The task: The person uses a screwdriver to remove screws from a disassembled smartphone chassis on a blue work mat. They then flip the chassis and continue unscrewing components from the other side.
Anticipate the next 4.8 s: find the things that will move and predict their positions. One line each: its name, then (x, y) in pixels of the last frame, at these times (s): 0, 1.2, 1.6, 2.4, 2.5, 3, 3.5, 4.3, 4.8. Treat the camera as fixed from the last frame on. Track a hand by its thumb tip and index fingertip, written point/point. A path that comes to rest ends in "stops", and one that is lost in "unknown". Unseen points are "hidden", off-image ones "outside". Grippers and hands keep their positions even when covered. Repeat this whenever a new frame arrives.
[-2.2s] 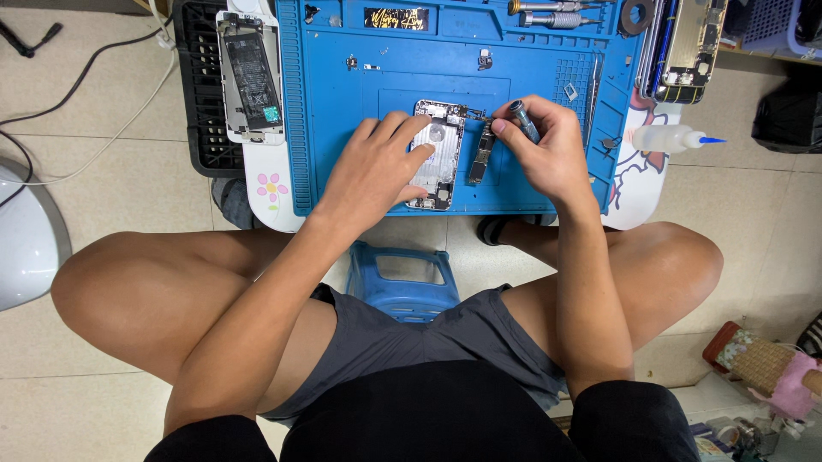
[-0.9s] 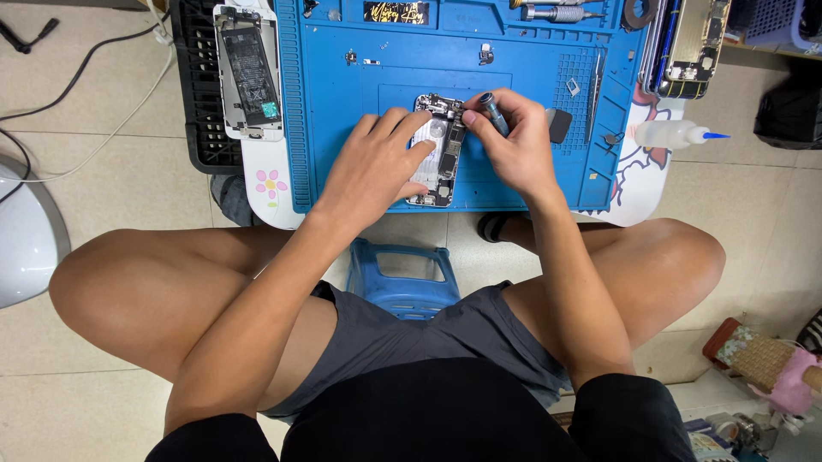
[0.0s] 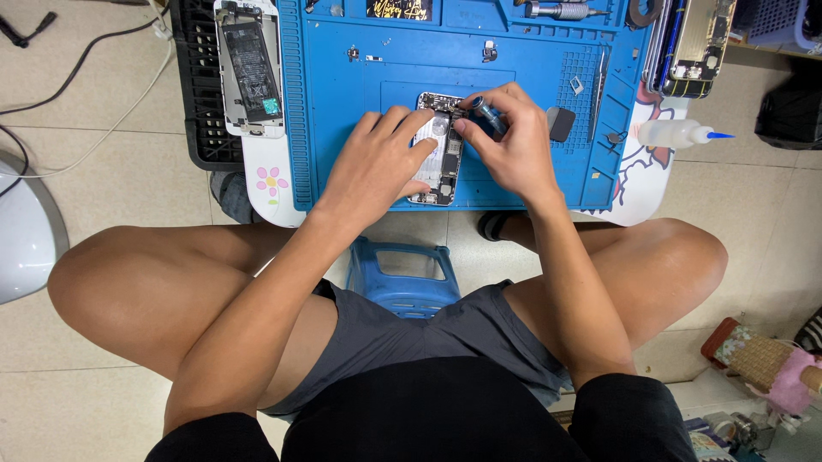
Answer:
blue-grey precision screwdriver: (487, 118) (466, 127) (462, 128) (459, 135) (460, 135) (459, 136) (458, 139) (464, 154) (468, 155)
left hand: (422, 188)/(424, 143) (422, 186)/(428, 133) (422, 186)/(427, 139) (423, 187)/(427, 137) (421, 189)/(430, 133) (420, 190)/(435, 115) stops
right hand: (456, 119)/(461, 104) (458, 125)/(455, 103) (465, 133)/(449, 110) (464, 137)/(448, 114) (463, 139)/(447, 115) (460, 145)/(450, 110) (460, 143)/(450, 118) (462, 159)/(453, 131) (458, 165)/(457, 137)

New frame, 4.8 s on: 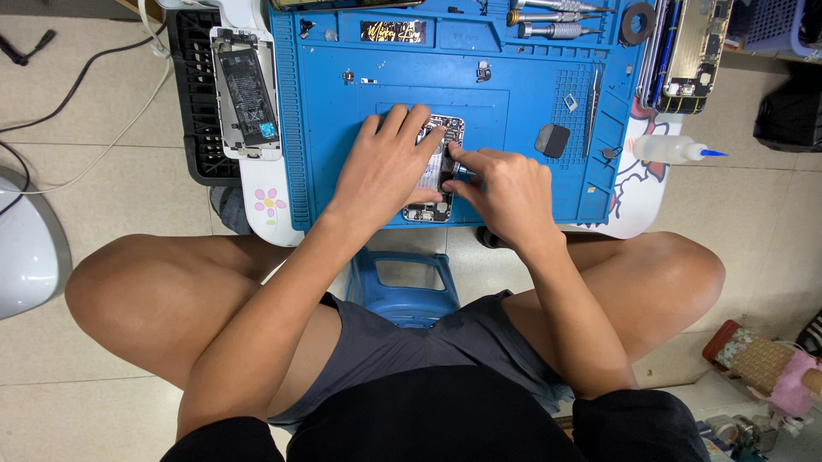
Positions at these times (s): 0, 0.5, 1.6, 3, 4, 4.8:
blue-grey precision screwdriver: (465, 173) (467, 168) (512, 191) (462, 217) stops
left hand: (433, 200)/(435, 134) (437, 185)/(437, 135) (440, 180)/(438, 135) (442, 174)/(439, 137) (444, 174)/(433, 130) (448, 173)/(423, 115)
right hand: (455, 183)/(454, 155) (461, 173)/(458, 159) (493, 191)/(495, 174) (453, 223)/(446, 190) (454, 222)/(446, 191) (446, 221)/(446, 191)

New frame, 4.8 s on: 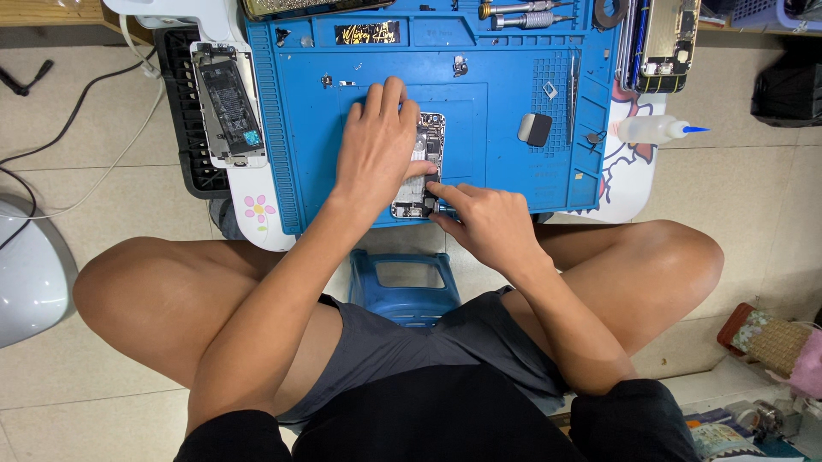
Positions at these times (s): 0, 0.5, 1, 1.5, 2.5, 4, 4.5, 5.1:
blue-grey precision screwdriver: (446, 208) (448, 206) (489, 162) (485, 145) (501, 123) outside (457, 48) (495, 120)
narrow black phone logic board: (432, 154) (431, 152) (437, 152) (442, 156) (463, 145) (444, 143) stops
left hand: (433, 169)/(403, 113) (433, 169)/(402, 108) (427, 178)/(417, 129) (430, 179)/(431, 125) (407, 166)/(402, 122) (415, 166)/(400, 131) (416, 167)/(400, 130) (434, 140)/(436, 127)
right hand: (433, 215)/(432, 186) (433, 215)/(434, 186) (463, 151)/(468, 129) (456, 141)/(455, 126) (480, 117)/(478, 102) outside unknown

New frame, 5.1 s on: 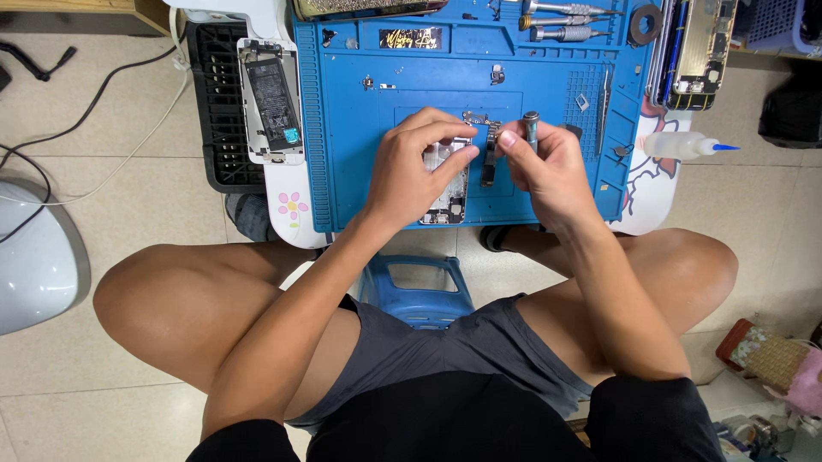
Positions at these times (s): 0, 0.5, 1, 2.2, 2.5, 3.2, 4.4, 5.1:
blue-grey precision screwdriver: (532, 131) (498, 137) (520, 134) (498, 129) (487, 128) (481, 123) (467, 174) (466, 165)
left hand: (474, 149)/(477, 135) (470, 153)/(475, 141) (455, 145)/(459, 133) (470, 136)/(459, 136) (453, 149)/(445, 127) (442, 148)/(445, 137) stops
right hand: (500, 136)/(498, 139) (473, 142)/(474, 165) (489, 132)/(482, 139) (470, 135)/(470, 145) (467, 130)/(481, 146) (464, 127)/(471, 139) (464, 175)/(457, 144) (456, 168)/(455, 134)

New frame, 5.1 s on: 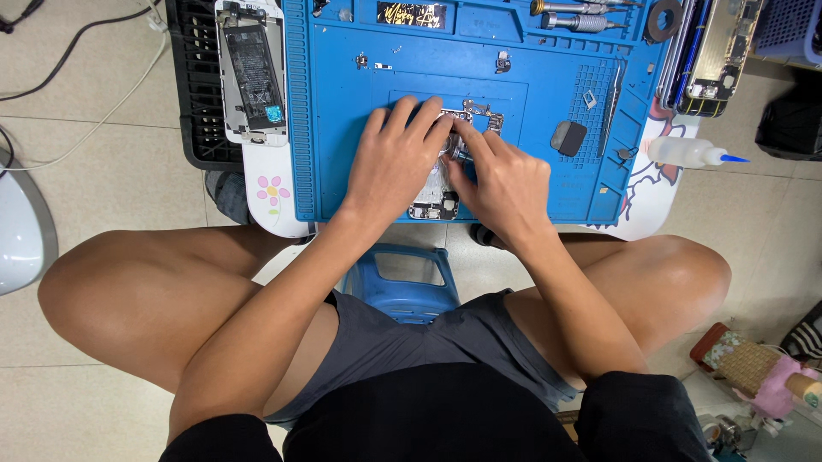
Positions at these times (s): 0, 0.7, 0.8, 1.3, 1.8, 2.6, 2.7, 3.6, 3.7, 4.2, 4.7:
blue-grey precision screwdriver: (464, 157) (480, 131) (486, 130) (473, 133) (457, 128) (511, 118) (499, 121) (520, 113) (501, 125) (480, 142) (516, 120)
left hand: (436, 133)/(444, 123) (437, 131)/(444, 121) (437, 131)/(443, 120) (434, 138)/(446, 116) (434, 143)/(447, 112) (437, 137)/(446, 114) (438, 134)/(447, 117) (442, 120)/(445, 109) (453, 113)/(455, 114) (464, 117)/(471, 115) (458, 109)/(463, 113)
right hand: (452, 160)/(454, 123) (457, 141)/(461, 115) (467, 128)/(465, 114) (467, 133)/(462, 120) (462, 133)/(464, 116) (503, 117)/(504, 108) (493, 117)/(490, 110) (505, 108)/(500, 106) (495, 114)/(492, 112) (483, 115)/(483, 118) (470, 113)/(472, 108)

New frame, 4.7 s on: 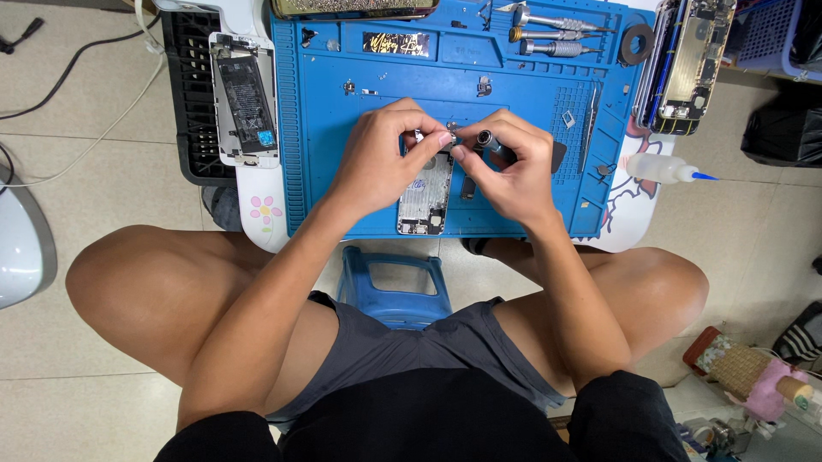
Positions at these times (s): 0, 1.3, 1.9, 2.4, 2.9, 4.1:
blue-grey precision screwdriver: (496, 148) (467, 147) (455, 149) (463, 154) (454, 163) (452, 162)
left hand: (442, 137)/(447, 141) (413, 153)/(419, 144) (414, 152)/(428, 143) stops
right hand: (453, 141)/(454, 137) (449, 142)/(445, 134) (453, 147)/(445, 136) (459, 152)/(455, 142) (450, 164)/(443, 144) (446, 162)/(444, 145)

